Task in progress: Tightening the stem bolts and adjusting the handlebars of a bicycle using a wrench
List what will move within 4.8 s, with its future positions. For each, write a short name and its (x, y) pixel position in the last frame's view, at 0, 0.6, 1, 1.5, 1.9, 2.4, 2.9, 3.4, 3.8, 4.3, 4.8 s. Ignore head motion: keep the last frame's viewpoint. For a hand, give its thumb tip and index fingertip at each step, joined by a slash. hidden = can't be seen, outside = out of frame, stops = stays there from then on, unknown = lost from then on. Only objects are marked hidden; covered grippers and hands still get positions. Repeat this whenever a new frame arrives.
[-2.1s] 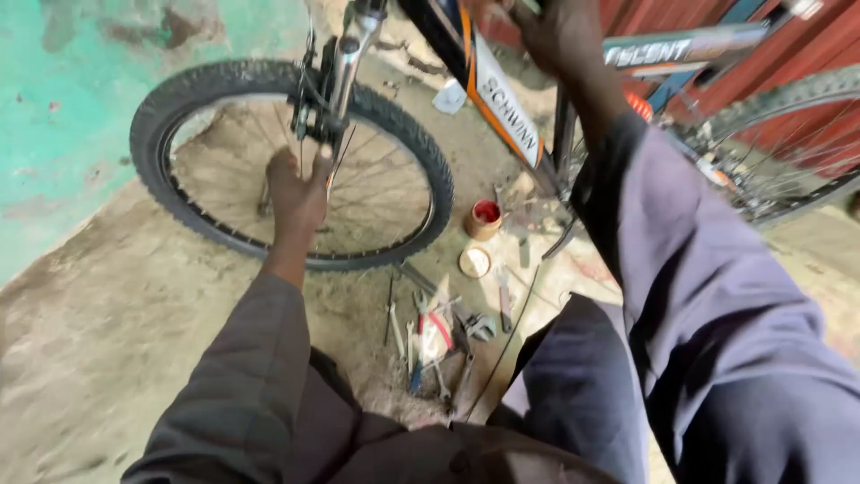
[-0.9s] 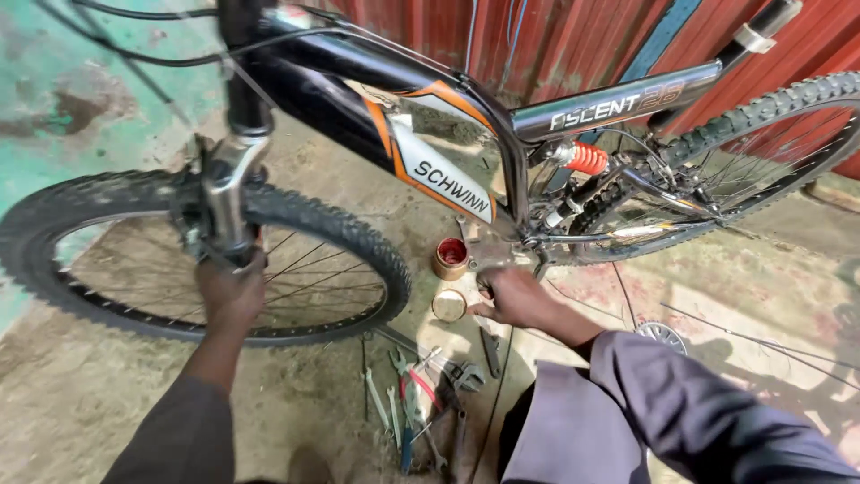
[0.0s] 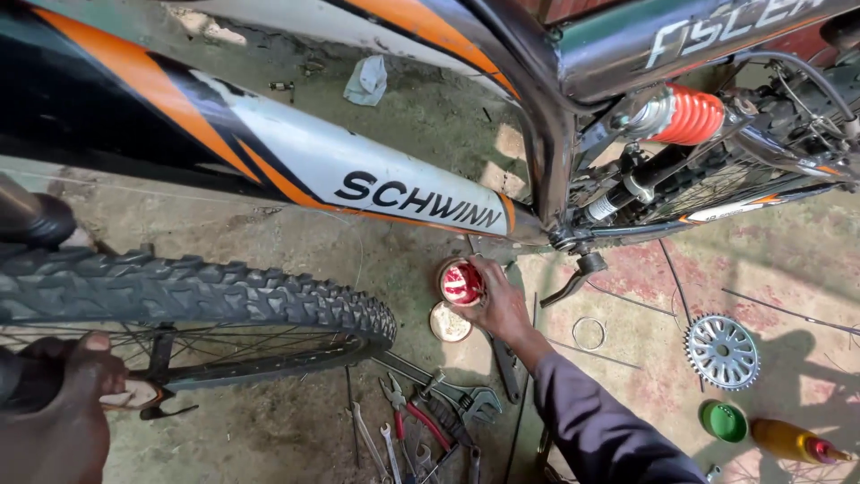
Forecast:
black and orange Schwinn bicycle: (410, 195) (413, 180) (420, 173) (423, 174) (415, 228) (259, 310) (214, 307) (243, 299) (323, 301) (379, 307) (380, 343)
open tub of red grease: (460, 281) (581, 333) (599, 313) (591, 330) stops
left hand: (95, 333)/(87, 365) (111, 328)/(90, 362) (118, 319)/(92, 345) (130, 307)/(137, 339) (123, 379)/(124, 380) outside outside outside outside outside outside
right hand: (452, 313)/(471, 265) (570, 353)/(611, 320) (593, 319)/(664, 310) (674, 108)/(758, 28) (507, 166)/(521, 73) (182, 470)/(211, 272) (115, 425)/(84, 230) (200, 372)/(216, 199) (345, 263)/(398, 126) (456, 246)/(494, 115) (465, 237)/(486, 102)

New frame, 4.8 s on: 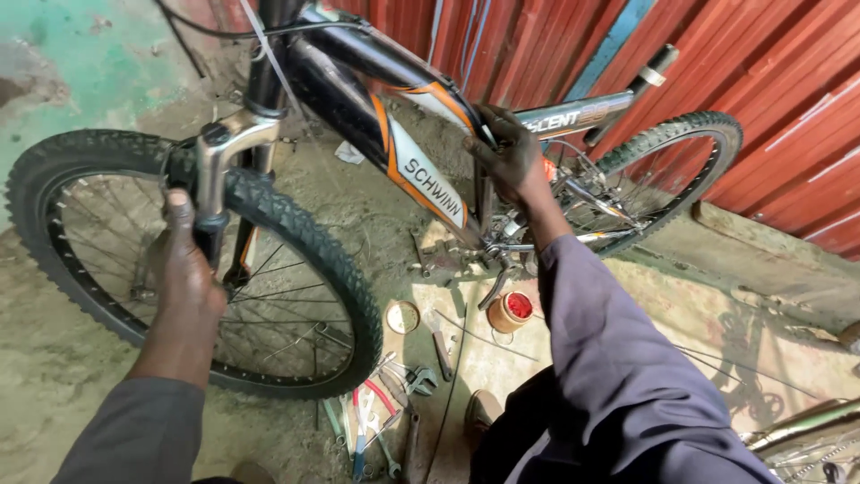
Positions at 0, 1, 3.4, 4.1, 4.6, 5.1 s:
black and orange Schwinn bicycle: (429, 183) (427, 187) (424, 208) (366, 236) (381, 213) (373, 209)
left hand: (174, 192)/(194, 213) (176, 203)/(199, 206) (128, 244)/(162, 259) (33, 221)/(59, 244) (34, 210)/(75, 221) (105, 271)/(115, 254)
right hand: (464, 140)/(471, 107) (469, 141)/(483, 135) (380, 388)/(386, 360) (388, 379)/(396, 358) (384, 392)/(393, 363) (385, 402)/(404, 371)

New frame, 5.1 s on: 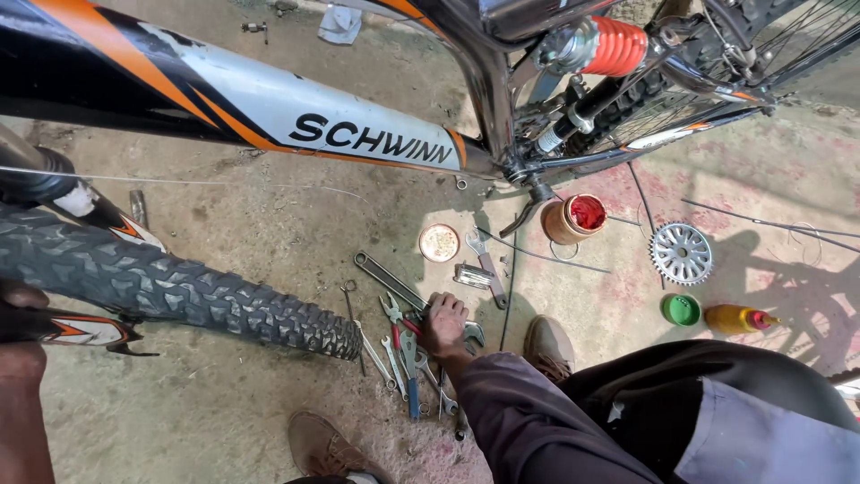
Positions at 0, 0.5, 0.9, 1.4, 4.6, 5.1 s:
black and orange Schwinn bicycle: (363, 134) (379, 119) (389, 110) (390, 95) (426, 139) (442, 156)
folding hex key multi-tool: (473, 277) (473, 277) (460, 280) (550, 139) outside hidden
left hand: (25, 318)/(32, 288) outside outside outside/(55, 211) (195, 277)/(209, 280) (223, 243)/(235, 237)
right hand: (429, 331)/(445, 299) (426, 344)/(437, 307) (449, 284)/(439, 279) (523, 135)/(499, 133) unknown

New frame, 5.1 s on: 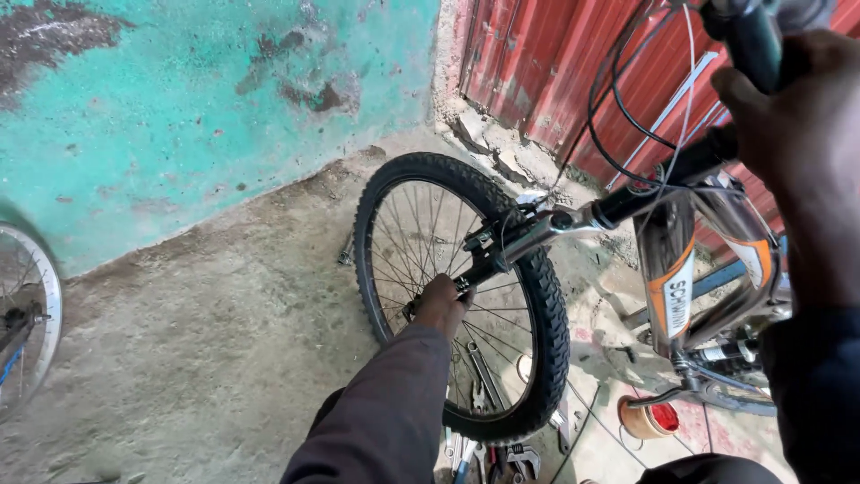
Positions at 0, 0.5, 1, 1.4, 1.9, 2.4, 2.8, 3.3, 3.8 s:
black and orange Schwinn bicycle: (675, 298) (692, 276) (546, 207) (532, 233) (578, 229) (653, 224) (666, 242) (691, 229) (711, 232)
folding hex key multi-tool: (752, 47) hidden hidden hidden hidden hidden (700, 24) (675, 30) (695, 48)
small silver bolt: hidden hidden hidden hidden hidden (428, 206) (449, 184) (544, 171) (521, 133)
left hand: (448, 280)/(452, 281) (481, 242)/(486, 245) (358, 276)/(356, 274) (364, 265)/(362, 263) (396, 240)/(395, 237) (425, 208)/(431, 199) (456, 185)/(455, 180) (541, 165)/(545, 163) (530, 133)/(531, 126)

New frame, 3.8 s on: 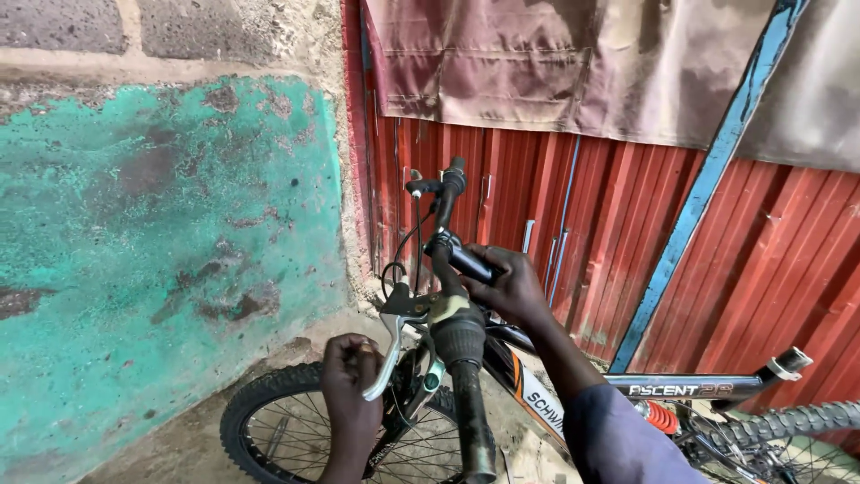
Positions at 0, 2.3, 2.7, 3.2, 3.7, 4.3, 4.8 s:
black and orange Schwinn bicycle: (537, 401) (520, 159) (555, 121) (562, 185) (536, 196) (486, 208) (601, 196)
folding hex key multi-tool: (472, 265) hidden (536, 229) (472, 177) (480, 198) (504, 142) (493, 184)
small silver bolt: (364, 348) (434, 138) (474, 149) hidden hidden hidden hidden
left hand: (372, 347)/(371, 341) (439, 134)/(434, 145) (465, 141)/(479, 154) (493, 231)/(505, 226) (360, 205)/(363, 217) (398, 170)/(401, 171) (481, 125)/(476, 125)
right hand: (462, 280)/(467, 245) (468, 468)/(474, 478) (517, 219)/(510, 238) (442, 178)/(470, 184) (446, 203)/(466, 206) (464, 142)/(483, 151) (485, 175)/(483, 190)

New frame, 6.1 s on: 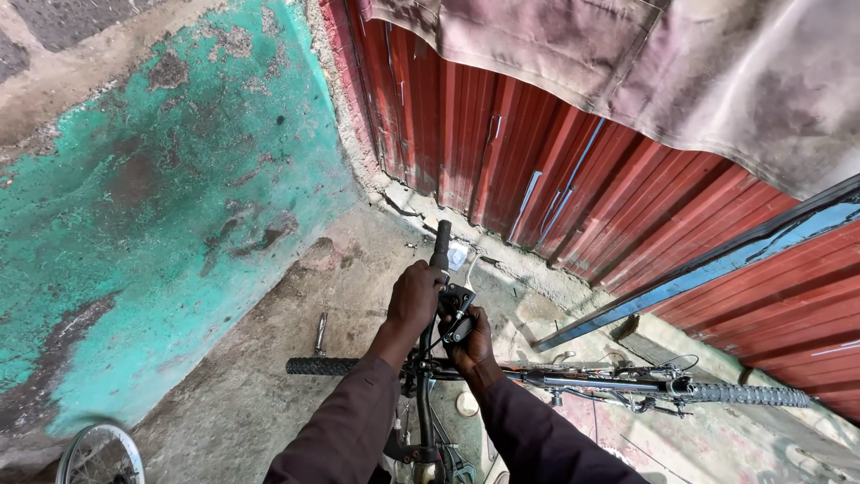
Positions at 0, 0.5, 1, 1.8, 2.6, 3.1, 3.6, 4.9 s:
black and orange Schwinn bicycle: (517, 374) (519, 376) (518, 374) (520, 375) (523, 378) (523, 377) (524, 374) (495, 380)
folding hex key multi-tool: (460, 329) (460, 331) (459, 330) (459, 330) (462, 330) (462, 331) (460, 329) (478, 329)
left hand: (441, 287)/(441, 286) (439, 292)/(444, 288) (440, 296)/(443, 294) (443, 293)/(441, 291) (439, 294)/(439, 295) (443, 297)/(443, 293) (439, 304)/(447, 297) (422, 292)/(421, 292)

